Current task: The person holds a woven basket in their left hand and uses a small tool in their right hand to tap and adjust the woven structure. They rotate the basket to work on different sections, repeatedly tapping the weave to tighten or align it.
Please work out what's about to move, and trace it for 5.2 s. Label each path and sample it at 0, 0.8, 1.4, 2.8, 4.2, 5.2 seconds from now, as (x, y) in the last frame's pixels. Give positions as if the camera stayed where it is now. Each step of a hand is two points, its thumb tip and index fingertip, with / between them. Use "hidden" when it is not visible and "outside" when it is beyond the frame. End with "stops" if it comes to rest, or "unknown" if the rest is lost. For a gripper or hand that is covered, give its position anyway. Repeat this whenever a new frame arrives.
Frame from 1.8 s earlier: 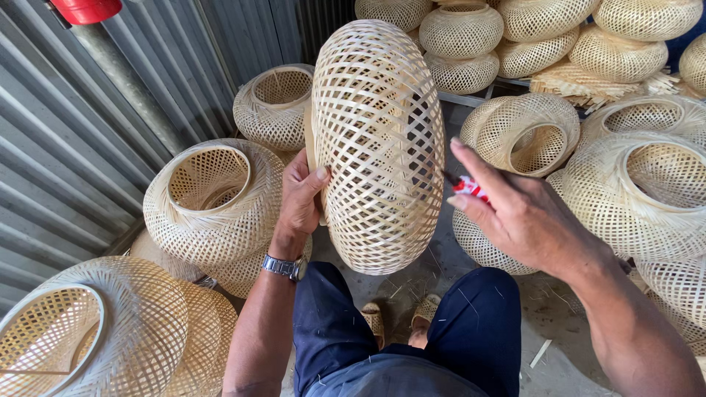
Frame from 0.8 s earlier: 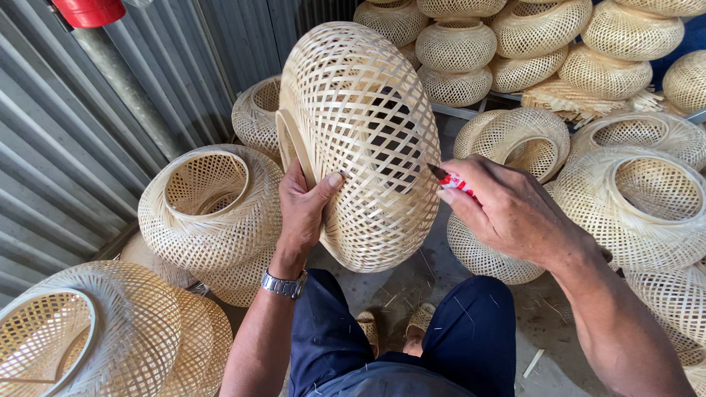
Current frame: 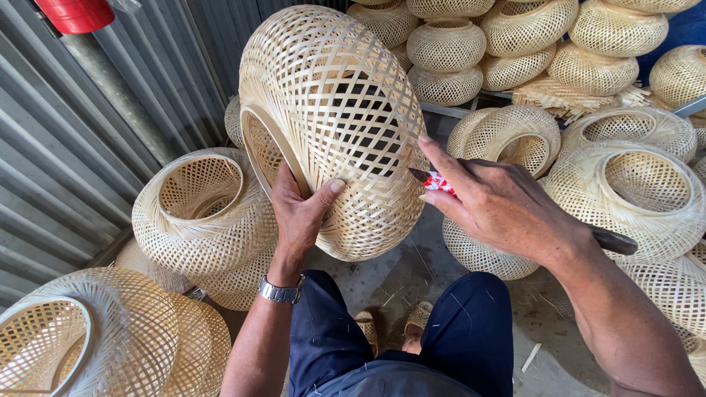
woven bamboo basket: (334, 132) (350, 157) (353, 151) (373, 164) (370, 159) (377, 165)
knife with red-and-white wrapping: (441, 183) (513, 160) (440, 200) (480, 200) (457, 205) (452, 203)
left hand: (339, 183)/(314, 150) (324, 178)/(318, 152) (329, 182)/(320, 151) (366, 207)/(352, 175) (384, 212)/(365, 180) (384, 208)/(375, 183)
right hand: (430, 202)/(425, 137) (486, 141)/(478, 106) (427, 213)/(406, 174) (438, 205)/(447, 155) (429, 204)/(439, 172) (428, 223)/(424, 179)

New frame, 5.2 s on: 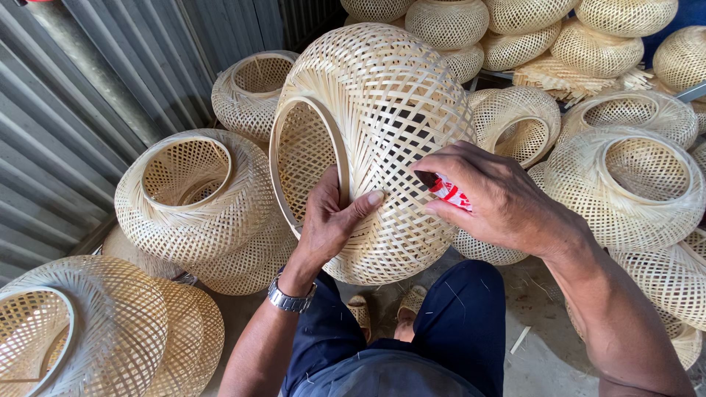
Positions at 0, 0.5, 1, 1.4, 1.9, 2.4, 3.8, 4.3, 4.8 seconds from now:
woven bamboo basket: (372, 152) (364, 152) (366, 151) (372, 160) (371, 152) (364, 145) (340, 147) (357, 170) (359, 159)
knife with red-and-white wrapping: (450, 193) (448, 200) (441, 199) (496, 174) (462, 203) (456, 198) (458, 190) (447, 183) (482, 171)
left hand: (378, 198)/(369, 171) (388, 191)/(372, 172) (385, 190)/(373, 171) (368, 196)/(353, 176) (338, 163)/(342, 175) (346, 188)/(346, 174) (339, 188)/(329, 195) (336, 179)/(334, 185) (339, 182)/(339, 184)
right hand: (424, 214)/(421, 167) (424, 212)/(418, 175) (420, 208)/(416, 176) (454, 179)/(469, 137) (440, 211)/(442, 177) (423, 195)/(443, 165) (423, 208)/(396, 170) (447, 192)/(407, 177) (470, 182)/(459, 134)

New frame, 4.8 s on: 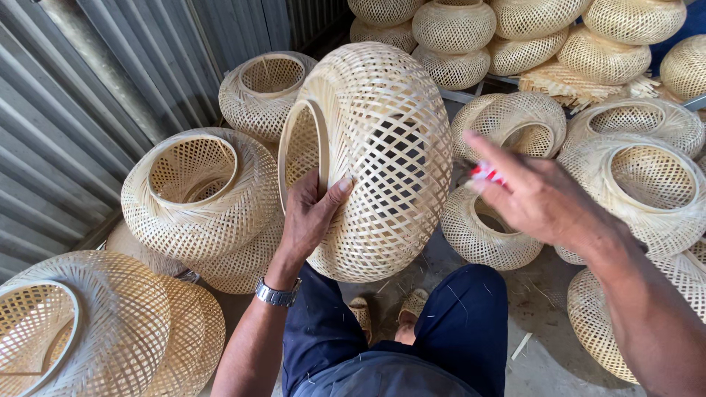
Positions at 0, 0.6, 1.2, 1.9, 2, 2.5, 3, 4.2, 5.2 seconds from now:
woven bamboo basket: (366, 161) (362, 130) (348, 130) (346, 121) (349, 123) (372, 150) (366, 146) (379, 152) (382, 162)
knife with red-and-white wrapping: (490, 175) (463, 194) (466, 197) (437, 185) (444, 190) (500, 164) (447, 189) (465, 198) (491, 195)
left hand: (347, 183)/(346, 185) (333, 170)/(343, 161) (313, 148)/(324, 135) (324, 152)/(329, 138) (325, 149)/(332, 135) (323, 152)/(339, 143) (323, 155)/(339, 145) (333, 149)/(346, 152) (336, 149)/(351, 154)
right hand: (477, 186)/(467, 138) (424, 208)/(458, 143) (447, 211)/(452, 153) (423, 202)/(413, 146) (424, 204)/(409, 157) (471, 165)/(481, 124) (440, 207)/(426, 150) (458, 218)/(453, 160) (479, 210)/(476, 154)

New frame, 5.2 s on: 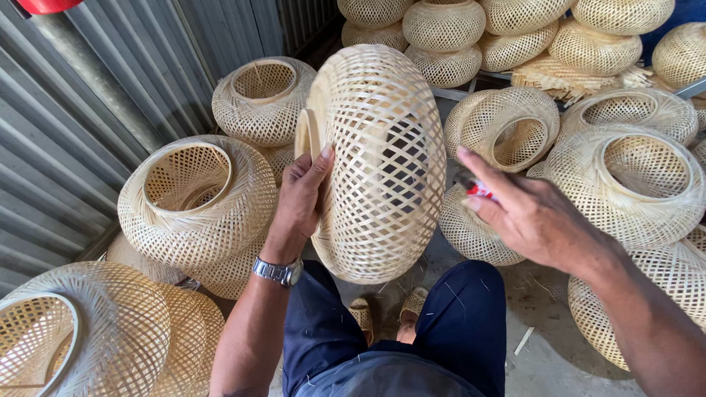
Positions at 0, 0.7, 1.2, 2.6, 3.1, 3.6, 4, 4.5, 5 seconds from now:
woven bamboo basket: (373, 163) (359, 145) (376, 172) (381, 158) (364, 123) (361, 125) (354, 123) (341, 126) (342, 139)
knife with red-and-white wrapping: (480, 191) (443, 191) (500, 161) (506, 183) (481, 181) (462, 171) (482, 158) (467, 188) (432, 191)
left hand: (326, 153)/(342, 156) (322, 155)/(335, 147) (326, 151)/(340, 158) (316, 147)/(337, 146) (312, 146)/(328, 133) (320, 151)/(330, 136) (313, 148)/(324, 134) (335, 145)/(333, 125) (333, 141)/(335, 130)
right hand: (469, 207)/(462, 151) (437, 210)/(420, 154) (462, 169)/(453, 141) (483, 184)/(471, 151) (440, 189)/(456, 141) (422, 172)/(439, 139) (438, 151)/(452, 114) (429, 190)/(438, 149) (400, 205)/(400, 164)

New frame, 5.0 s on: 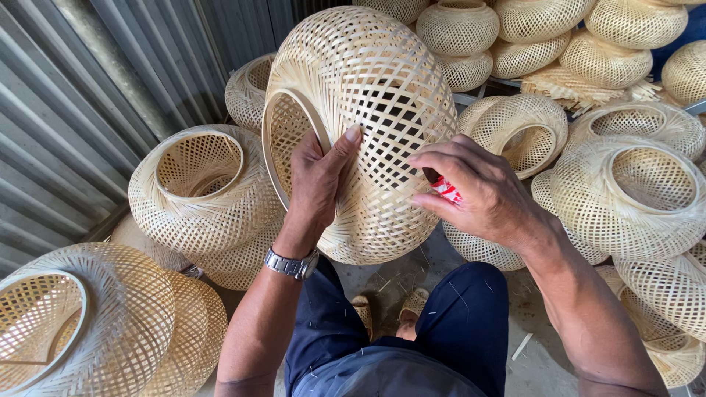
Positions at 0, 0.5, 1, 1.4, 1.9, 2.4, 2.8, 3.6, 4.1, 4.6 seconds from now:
woven bamboo basket: (359, 135) (340, 128) (349, 127) (341, 128) (340, 133) (340, 126) (347, 128) (346, 124) (345, 121) (347, 130)
knife with red-and-white wrapping: (447, 190) (477, 168) (457, 168) (438, 171) (454, 166) (432, 178) (448, 169) (444, 176) (446, 183) (495, 167)
left hand: (351, 136)/(352, 126) (349, 139)/(343, 129) (363, 155)/(353, 140) (360, 156)/(351, 140) (349, 163)/(340, 151) (350, 170)/(339, 151) (346, 172)/(335, 153) (355, 184)/(338, 157) (359, 188)/(342, 159) (332, 186)/(329, 169)
right hand: (413, 203)/(417, 161) (436, 167)/(450, 128) (422, 167)/(432, 129) (418, 168)/(428, 133) (417, 169)/(431, 133) (405, 177)/(414, 145) (412, 174)/(427, 136) (412, 180)/(424, 146) (410, 183)/(426, 149) (453, 162)/(471, 129)

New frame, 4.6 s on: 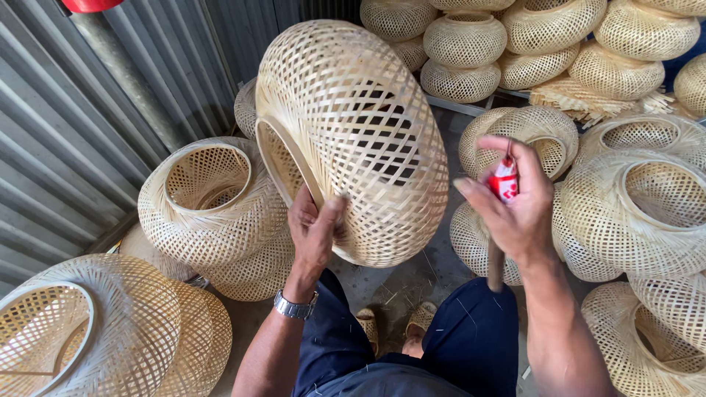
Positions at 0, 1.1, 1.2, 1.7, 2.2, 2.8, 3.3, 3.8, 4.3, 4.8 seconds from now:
woven bamboo basket: (353, 142) (367, 141) (363, 140) (349, 133) (341, 130) (349, 135) (350, 139) (352, 141) (357, 137) (357, 137)
knife with red-and-white wrapping: (504, 182) (455, 209) (452, 212) (447, 208) (438, 210) (457, 187) (470, 177) (434, 183) (480, 181) (460, 182)
left hand: (337, 199)/(335, 181) (341, 172)/(345, 156) (337, 171)/(342, 158) (352, 177)/(347, 163) (359, 179)/(349, 161) (350, 181)/(343, 164) (346, 175)/(341, 162) (358, 171)/(349, 160) (350, 176)/(344, 160) (353, 186)/(347, 166)
right hand: (460, 176)/(479, 142) (418, 211)/(438, 170) (416, 214)/(434, 173) (410, 211)/(422, 166) (400, 210)/(416, 173) (415, 185)/(429, 144) (424, 175)/(441, 122) (415, 180)/(424, 148) (445, 186)/(453, 142) (422, 184)/(432, 146)

